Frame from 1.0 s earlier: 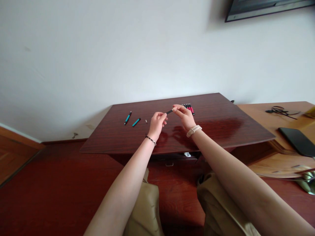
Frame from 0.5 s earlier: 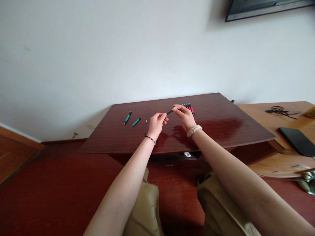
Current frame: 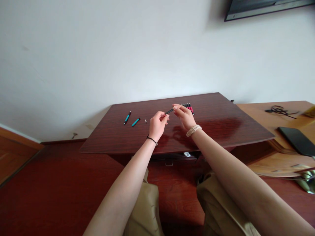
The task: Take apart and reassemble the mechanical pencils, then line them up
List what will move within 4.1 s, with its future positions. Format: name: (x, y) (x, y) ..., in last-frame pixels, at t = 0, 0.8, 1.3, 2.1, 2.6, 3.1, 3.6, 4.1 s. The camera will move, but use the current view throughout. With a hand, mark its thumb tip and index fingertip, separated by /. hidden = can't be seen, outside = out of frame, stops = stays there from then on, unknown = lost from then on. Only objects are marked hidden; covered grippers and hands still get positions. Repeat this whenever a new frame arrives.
black pencil grip section: (169, 112) (170, 112) (173, 119) stops
left hand: (168, 116)/(166, 118) (169, 117)/(169, 122) (170, 119)/(170, 125) (174, 127)/(173, 131) (161, 128)/(161, 128) (153, 125)/(153, 126) (152, 127)/(151, 128) (153, 128)/(151, 128)
right hand: (174, 108)/(174, 109) (170, 113)/(169, 112) (174, 118)/(173, 116) (175, 122)/(174, 116) (184, 123)/(183, 120) (187, 125)/(187, 123) stops

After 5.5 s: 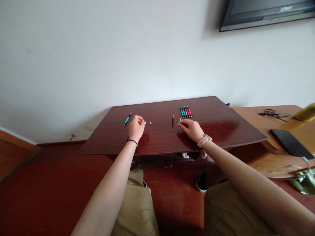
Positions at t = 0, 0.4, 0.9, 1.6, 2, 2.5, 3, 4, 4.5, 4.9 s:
teal pencil barrel: hidden (136, 123) (136, 123) (130, 118) (126, 119) (145, 121) (168, 124) (166, 124) (157, 116) (138, 121)
thin white lead tube: (180, 124) (179, 123) (179, 122) (179, 122) (178, 122) (181, 118) stops
left hand: (142, 121)/(142, 120) (134, 123)/(132, 122) (134, 125)/(133, 125) (128, 118)/(126, 119) (124, 114)/(125, 116) (162, 122)/(163, 126) (170, 118)/(169, 127) (167, 118)/(167, 127) (161, 116)/(161, 121) (143, 120)/(142, 121)
right hand: (179, 125)/(179, 126) (179, 126)/(178, 128) (178, 126)/(178, 128) (178, 126)/(178, 128) (178, 126)/(178, 128) (176, 120)/(176, 122) (178, 112)/(173, 120) (175, 112)/(171, 121) (180, 110)/(174, 120) (181, 110)/(175, 120)

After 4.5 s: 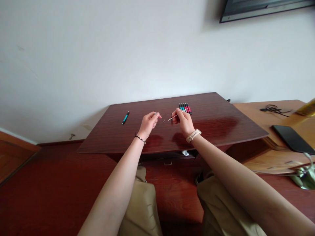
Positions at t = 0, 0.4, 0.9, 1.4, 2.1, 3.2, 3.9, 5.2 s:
teal pencil barrel: (155, 114) (136, 119) (140, 119) (146, 119) (141, 119) (145, 117) (147, 119) (158, 115)
left hand: (160, 114)/(160, 119) (141, 118)/(141, 119) (144, 120)/(144, 120) (149, 119)/(149, 120) (144, 119)/(144, 120) (149, 118)/(149, 118) (149, 120)/(149, 121) (166, 114)/(165, 115)

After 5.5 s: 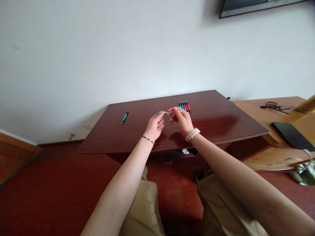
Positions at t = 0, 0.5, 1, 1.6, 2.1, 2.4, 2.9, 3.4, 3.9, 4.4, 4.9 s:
teal pencil barrel: (158, 114) (159, 114) (160, 115) (160, 115) (159, 115) (162, 117) (159, 119) (161, 119) (163, 120) (165, 121) (167, 121)
left hand: (165, 112)/(164, 114) (165, 111)/(162, 116) (167, 111)/(164, 117) (166, 112)/(163, 117) (168, 111)/(166, 116) (162, 107)/(165, 118) (159, 109)/(162, 121) (160, 111)/(164, 124) (162, 112)/(162, 126) (165, 115)/(163, 126) (167, 116)/(168, 123)
right hand: (175, 107)/(170, 112) (173, 109)/(165, 111) (172, 109)/(166, 111) (171, 109)/(165, 114) (173, 108)/(167, 112) (175, 107)/(169, 110) (172, 108)/(168, 113) (172, 109)/(167, 114) (169, 113)/(164, 117) (166, 117)/(161, 114) (169, 112)/(161, 117)

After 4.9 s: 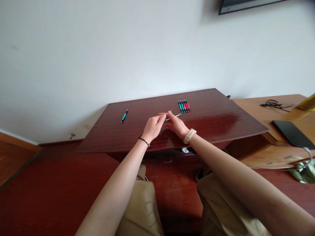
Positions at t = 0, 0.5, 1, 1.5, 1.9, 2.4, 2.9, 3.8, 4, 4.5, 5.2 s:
teal pencil barrel: (165, 120) (161, 121) (162, 120) (164, 118) (162, 120) (170, 118) (169, 120) (172, 117) (172, 118) (177, 119) (178, 121)
thin white lead tube: (175, 117) (171, 115) (169, 114) (171, 113) (172, 112) (175, 111) (173, 111) (177, 109) (177, 110) (179, 110) (179, 112)
left hand: (166, 115)/(167, 122) (166, 120)/(169, 120) (162, 117)/(166, 118) (164, 118)/(163, 118) (164, 116)/(163, 118) (171, 123)/(172, 122) (172, 123)/(171, 127) (171, 123)/(170, 126) (171, 124)/(171, 127) (159, 120)/(161, 121) (161, 119)/(163, 120)
right hand: (168, 111)/(160, 117) (168, 112)/(160, 113) (169, 110)/(161, 113) (172, 109)/(164, 114) (173, 108)/(166, 115) (177, 106)/(170, 115) (171, 112)/(165, 118) (177, 106)/(171, 114) (177, 105)/(170, 114) (176, 109)/(174, 117) (177, 111)/(177, 120)

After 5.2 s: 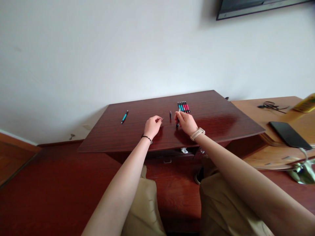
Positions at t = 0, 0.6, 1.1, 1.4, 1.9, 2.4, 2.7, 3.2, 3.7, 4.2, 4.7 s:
teal pencil barrel: (177, 121) (188, 121) (193, 121) (193, 120) (193, 122) (194, 116) (197, 115) (193, 119) (189, 117) (181, 116) (181, 115)
thin white lead tube: (179, 113) (190, 112) (194, 112) (195, 111) (196, 112) (202, 107) (206, 106) (195, 110) (196, 107) (191, 107) (192, 109)
left hand: (161, 120)/(163, 121) (164, 121)/(163, 120) (177, 120)/(181, 118) (185, 121)/(186, 118) (186, 121)/(185, 118) (182, 120)/(184, 120) (181, 120)/(186, 121) (180, 122)/(184, 120) (174, 127)/(176, 126) (174, 124)/(174, 123) (174, 119)/(172, 120)
right hand: (176, 112)/(176, 121) (187, 111)/(186, 120) (191, 112)/(191, 120) (191, 112)/(191, 121) (193, 112)/(191, 120) (200, 104)/(191, 110) (205, 102)/(195, 108) (192, 109)/(187, 115) (194, 105)/(185, 111) (190, 104)/(180, 110) (191, 103)/(183, 107)

